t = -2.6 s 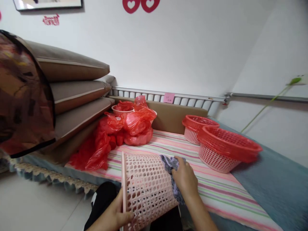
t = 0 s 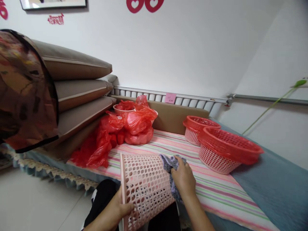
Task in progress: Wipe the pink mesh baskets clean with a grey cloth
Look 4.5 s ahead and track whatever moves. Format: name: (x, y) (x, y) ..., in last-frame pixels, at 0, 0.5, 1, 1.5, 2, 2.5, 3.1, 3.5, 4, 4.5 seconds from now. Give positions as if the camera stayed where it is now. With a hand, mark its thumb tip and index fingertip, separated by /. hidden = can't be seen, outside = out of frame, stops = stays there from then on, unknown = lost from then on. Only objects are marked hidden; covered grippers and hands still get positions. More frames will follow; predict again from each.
grey cloth with purple trim: (172, 172) (123, 177) (178, 169) (153, 162) (150, 188) (150, 177) (136, 177) (127, 174) (167, 175) (125, 172)
left hand: (137, 203)/(130, 174) (133, 207)/(134, 197) (133, 209)/(138, 189) (131, 211)/(136, 188) (138, 208)/(139, 188) (133, 211)/(137, 186) (133, 210)/(135, 183) (132, 214)/(132, 188) (136, 203)/(133, 172) (131, 205)/(130, 175)
right hand: (176, 167)/(176, 157) (125, 191)/(118, 170) (183, 163)/(183, 153) (156, 177)/(153, 155) (163, 180)/(162, 169) (163, 163)/(161, 153) (141, 171)/(139, 163) (134, 181)/(128, 168) (175, 169)/(171, 161) (128, 177)/(121, 168)

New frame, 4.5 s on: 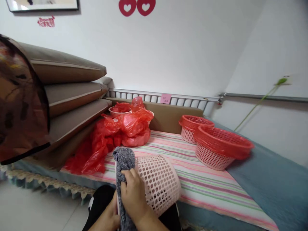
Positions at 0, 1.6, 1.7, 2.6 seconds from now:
pale pink mesh basket: (148, 186) hidden (147, 180) (148, 184)
grey cloth with purple trim: (124, 176) (132, 174) (131, 167) (168, 177)
right hand: (127, 182)/(120, 173) (133, 171)/(127, 165) (126, 175)/(121, 169) (174, 168)/(171, 163)

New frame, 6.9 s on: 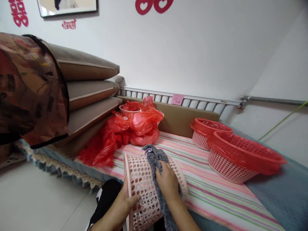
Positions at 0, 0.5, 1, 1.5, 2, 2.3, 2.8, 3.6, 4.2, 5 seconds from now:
pale pink mesh basket: (152, 189) (153, 186) (152, 192) (151, 192) (149, 194) (155, 191) (152, 193) (158, 190) (152, 194) (152, 186)
grey cloth with purple trim: (158, 175) (146, 176) (184, 188) (169, 177) (160, 174) (135, 178) (176, 181) (129, 179) (180, 187) (127, 187)
left hand: (143, 192)/(133, 169) (141, 200)/(129, 178) (140, 206)/(129, 182) (141, 208)/(134, 181) (138, 202)/(129, 177) (135, 208)/(132, 180) (142, 212)/(135, 183) (140, 211)/(139, 185) (139, 195)/(138, 174) (138, 220)/(140, 197)
right hand: (157, 167)/(157, 161) (151, 171)/(148, 166) (183, 164)/(183, 161) (169, 153)/(171, 149) (160, 170)/(162, 158) (141, 177)/(138, 162) (180, 175)/(177, 162) (138, 183)/(131, 169) (187, 185)/(182, 172) (133, 192)/(130, 169)

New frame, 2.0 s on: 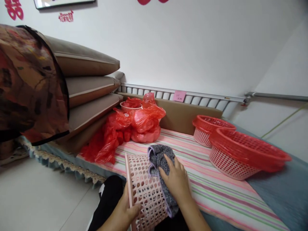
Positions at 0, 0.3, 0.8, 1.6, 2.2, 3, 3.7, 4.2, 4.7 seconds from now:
pale pink mesh basket: (152, 191) (159, 188) (155, 190) (161, 186) (155, 191) (155, 183) (154, 180) (158, 177) (151, 177)
grey cloth with purple trim: (163, 171) (137, 175) (180, 177) (132, 176) (183, 183) (130, 184) (175, 178) (142, 177) (179, 182)
left hand: (141, 199)/(132, 174) (139, 204)/(134, 177) (146, 209)/(137, 179) (144, 208)/(142, 182) (142, 193)/(141, 171) (142, 216)/(143, 193) (142, 189)/(133, 163) (140, 190)/(134, 168) (137, 195)/(133, 175)
right hand: (163, 167)/(165, 155) (144, 174)/(141, 159) (184, 172)/(180, 159) (142, 180)/(134, 166) (190, 181)/(185, 169) (137, 189)/(133, 166) (177, 170)/(177, 161) (146, 166)/(144, 152) (183, 174)/(181, 160)

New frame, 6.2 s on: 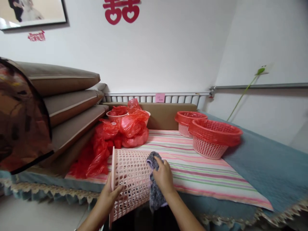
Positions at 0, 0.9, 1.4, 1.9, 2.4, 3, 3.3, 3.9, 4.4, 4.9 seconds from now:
pale pink mesh basket: (135, 180) (136, 182) (138, 182) (136, 188) (140, 186) (136, 190) (135, 190) (138, 184) (135, 176) (139, 175)
grey cloth with purple trim: (154, 178) (160, 177) (114, 178) (162, 182) (117, 180) (165, 188) (155, 188) (168, 183) (158, 179) (122, 175)
left hand: (125, 180)/(119, 169) (125, 196)/(119, 177) (117, 206)/(115, 184) (128, 216)/(125, 190) (124, 208)/(122, 185) (129, 203)/(122, 181) (129, 196)/(122, 178) (124, 202)/(122, 182) (124, 185)/(117, 173) (126, 201)/(122, 183)
right hand: (156, 168)/(153, 156) (163, 169)/(161, 157) (111, 186)/(108, 168) (166, 173)/(164, 160) (117, 184)/(113, 166) (169, 176)/(166, 163) (155, 175)/(152, 162) (168, 171)/(166, 159) (161, 170)/(158, 158) (119, 182)/(116, 165)

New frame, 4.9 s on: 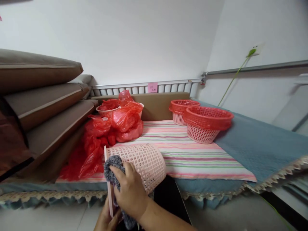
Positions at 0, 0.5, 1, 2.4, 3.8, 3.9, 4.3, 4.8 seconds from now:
pale pink mesh basket: (136, 173) (133, 177) (136, 179) (132, 175) hidden hidden (130, 187) (135, 183)
grey cloth with purple trim: (116, 176) (161, 168) (138, 178) (116, 180) (144, 176) (162, 175) (158, 177) (122, 181)
left hand: (122, 204)/(118, 183) (126, 206)/(120, 181) (124, 199)/(117, 175) (120, 200)/(114, 179) unknown
right hand: (112, 185)/(108, 167) (164, 160)/(161, 148) (138, 167)/(134, 153) (119, 183)/(113, 164) (148, 172)/(141, 156) (162, 165)/(158, 153) (157, 170)/(153, 158) (131, 187)/(123, 167)

